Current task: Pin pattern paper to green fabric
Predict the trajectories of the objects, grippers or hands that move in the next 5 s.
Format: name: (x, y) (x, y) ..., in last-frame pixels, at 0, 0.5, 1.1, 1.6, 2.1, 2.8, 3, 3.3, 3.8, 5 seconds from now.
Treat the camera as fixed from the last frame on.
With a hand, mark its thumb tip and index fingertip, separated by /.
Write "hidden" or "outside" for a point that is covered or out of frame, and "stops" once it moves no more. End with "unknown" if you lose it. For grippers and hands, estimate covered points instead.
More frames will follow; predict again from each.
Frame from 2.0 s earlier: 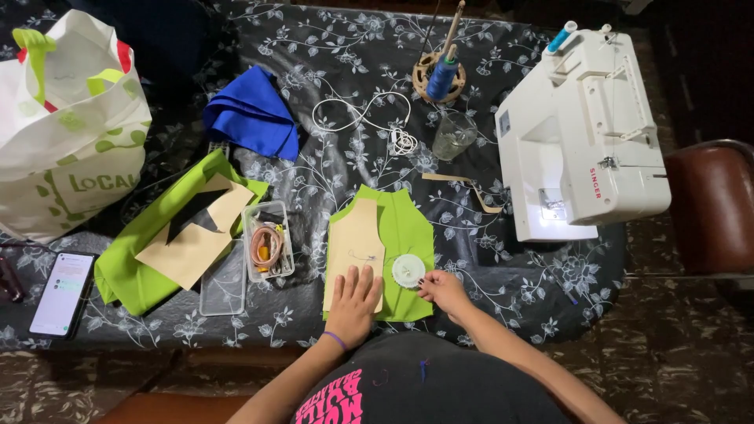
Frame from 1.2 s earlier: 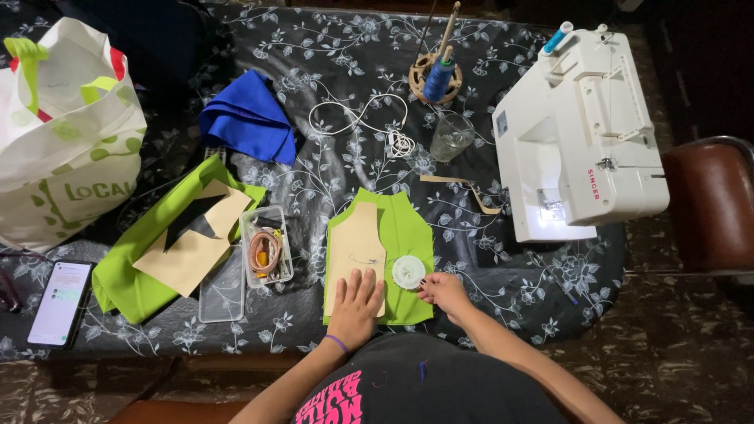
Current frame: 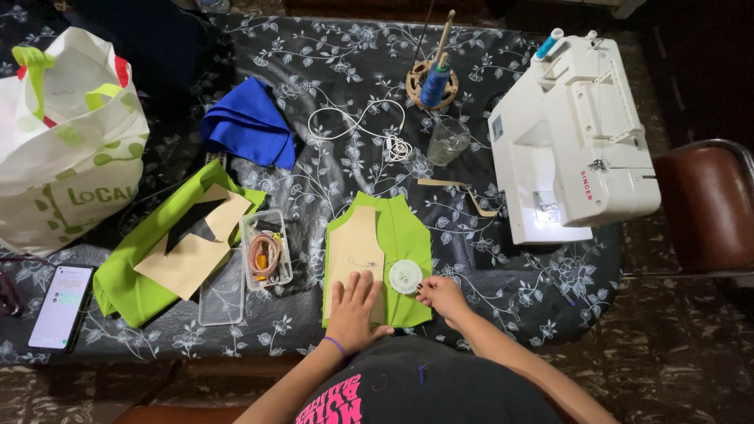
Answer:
round white pin wheel: (405, 277) (385, 282) (313, 223) (306, 221) stops
green fabric bodice piece: (391, 257) (391, 257) (391, 257) (391, 257) (388, 255) (388, 258) (388, 258) (388, 258) (388, 258) (394, 276)
small sewing pin: hidden (406, 288) hidden hidden (369, 220) (370, 211) (368, 211) (369, 211) (370, 210) hidden
left hand: (395, 329)/(379, 280) (382, 290)/(378, 281) (304, 222)/(302, 219) (356, 226)/(351, 208) (356, 244)/(352, 223) (375, 307)/(366, 258) (375, 307)/(367, 258) (374, 308)/(367, 258) (373, 308)/(366, 257) (359, 212)/(356, 209)
right hand: (419, 289)/(414, 290) (407, 287)/(406, 283) (402, 254)/(401, 254) (372, 225)/(373, 227) (374, 219)/(371, 222) (371, 214)/(370, 214) (370, 212)/(369, 213) (372, 213)/(371, 214) (372, 211)/(371, 213) (380, 216)/(382, 220)

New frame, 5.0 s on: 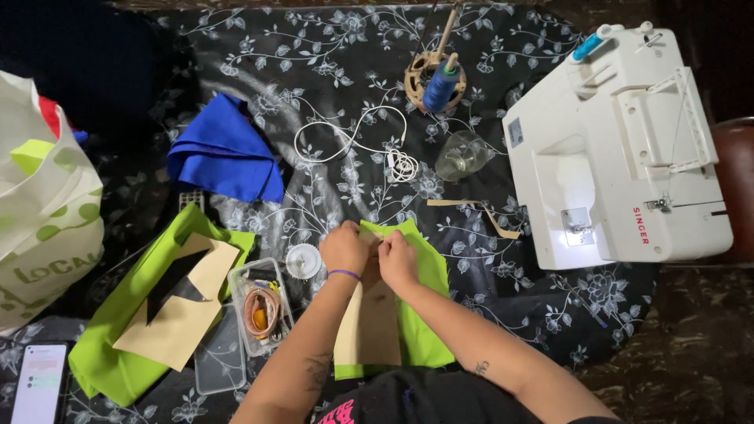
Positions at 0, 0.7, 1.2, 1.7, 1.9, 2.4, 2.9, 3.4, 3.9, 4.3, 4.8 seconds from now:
green fabric bodice piece: (406, 311) (405, 306) (404, 304) (404, 304) (404, 303) (406, 307) (406, 305) (406, 306) (411, 276) stops
left hand: (360, 238)/(356, 234) (367, 240)/(366, 235) (369, 239)/(366, 234) (368, 240)/(365, 236) (373, 241)/(370, 239) (368, 242)/(369, 240) (362, 242)/(364, 241) (361, 242)/(364, 239) (341, 270)/(344, 247) (376, 356)/(364, 322) (380, 364)/(363, 325)
right hand: (385, 243)/(388, 246) (385, 242)/(388, 247) (388, 244)/(382, 243) (386, 241)/(381, 240) (382, 248)/(375, 242) (388, 245)/(382, 240) (386, 246)/(384, 239) (388, 246)/(380, 236) (379, 301)/(379, 262) (367, 329)/(355, 281) (354, 323)/(345, 283)

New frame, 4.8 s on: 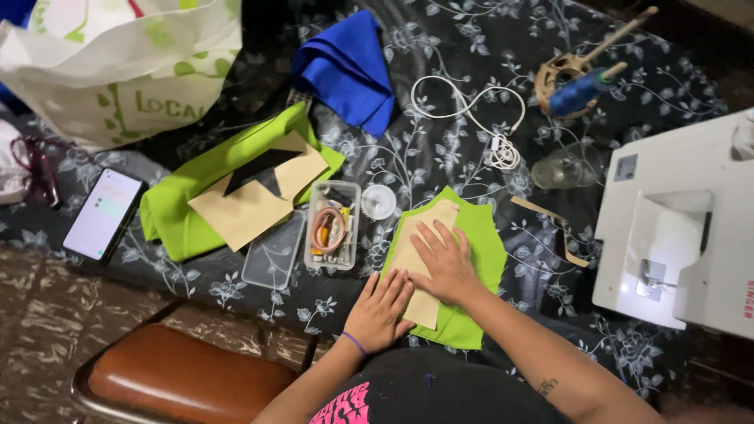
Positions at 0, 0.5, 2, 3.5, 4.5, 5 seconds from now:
small sewing pin: hidden hidden (396, 168) (408, 247) stops
left hand: (414, 322)/(413, 281) (414, 321)/(410, 282) (414, 321)/(411, 281) (400, 258)/(394, 262) (399, 260)/(397, 265) (402, 260)/(396, 258)
right hand: (407, 276)/(411, 236) (372, 201)/(362, 194) (401, 163)/(405, 161) (414, 245)/(414, 240) stops

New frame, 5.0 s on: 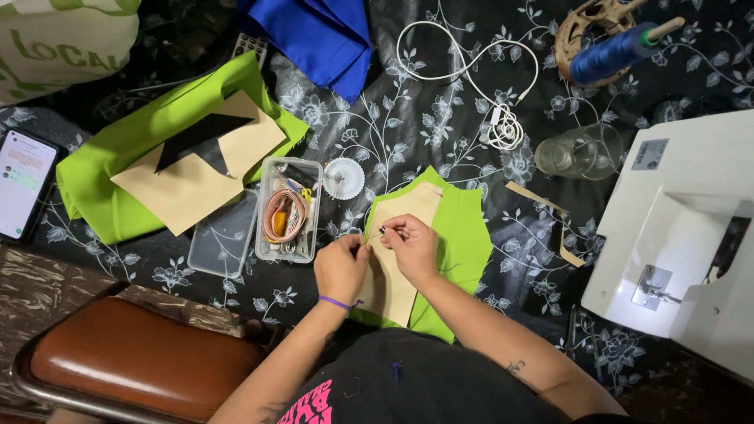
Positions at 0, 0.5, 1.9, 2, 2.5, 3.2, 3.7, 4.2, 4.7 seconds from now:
green fabric bodice piece: (442, 251) (440, 249) (440, 259) (439, 260) (438, 260) (439, 258) (438, 259) (439, 267) (435, 275)
right hand: (386, 229)/(386, 224) (382, 233)/(380, 227) (376, 234)/(373, 225) (377, 238)/(378, 222) (374, 238)/(379, 221) (373, 238)/(375, 225) (374, 240)/(373, 229) (373, 240)/(372, 231) (373, 243)/(371, 238)

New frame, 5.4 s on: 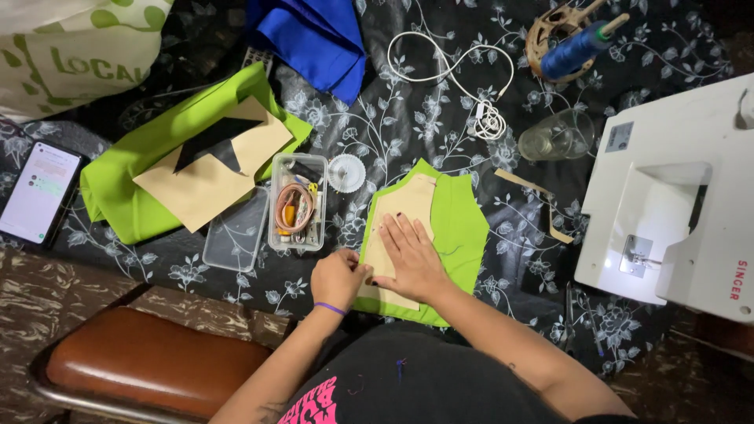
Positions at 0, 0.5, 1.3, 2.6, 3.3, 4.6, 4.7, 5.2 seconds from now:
green fabric bodice piece: (441, 239) (386, 259) (386, 259) (386, 259) (386, 259) (461, 297) (462, 299) (461, 270)
left hand: (369, 270)/(359, 264) (363, 290)/(354, 289) (355, 291)/(349, 294) (353, 290)/(350, 290) (353, 291)/(351, 290) (394, 290)/(380, 288) (404, 289)/(389, 288) (401, 288)/(385, 292)
right hand: (370, 283)/(381, 228) (368, 281)/(380, 226) (350, 176)/(366, 154) (354, 174)/(357, 165) (366, 149)/(367, 150) (421, 267)/(419, 265) (419, 265)/(418, 263) (422, 260)/(421, 259)

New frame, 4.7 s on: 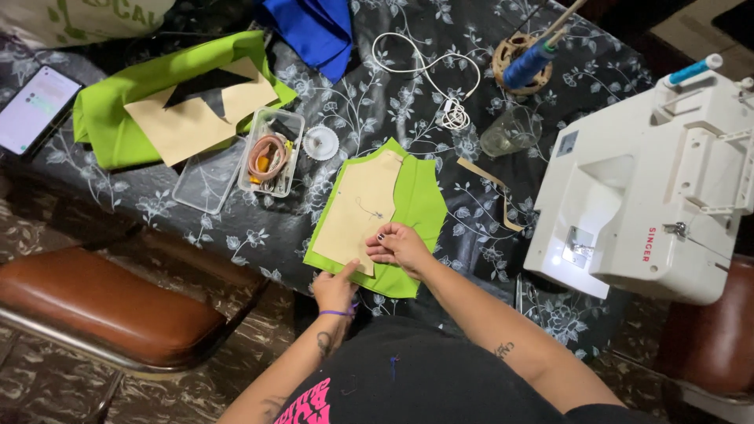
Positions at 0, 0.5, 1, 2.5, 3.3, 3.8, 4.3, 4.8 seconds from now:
green fabric bodice piece: (397, 217) (406, 201) (411, 195) (429, 195) (426, 179) (427, 176) (428, 177) (436, 174)
left hand: (361, 259)/(348, 261) (361, 264)/(345, 269) (371, 256)/(353, 260) (384, 246)/(369, 241) (380, 253)/(366, 259) (376, 258)/(369, 269) (378, 256)/(372, 268) (383, 252)/(374, 249)

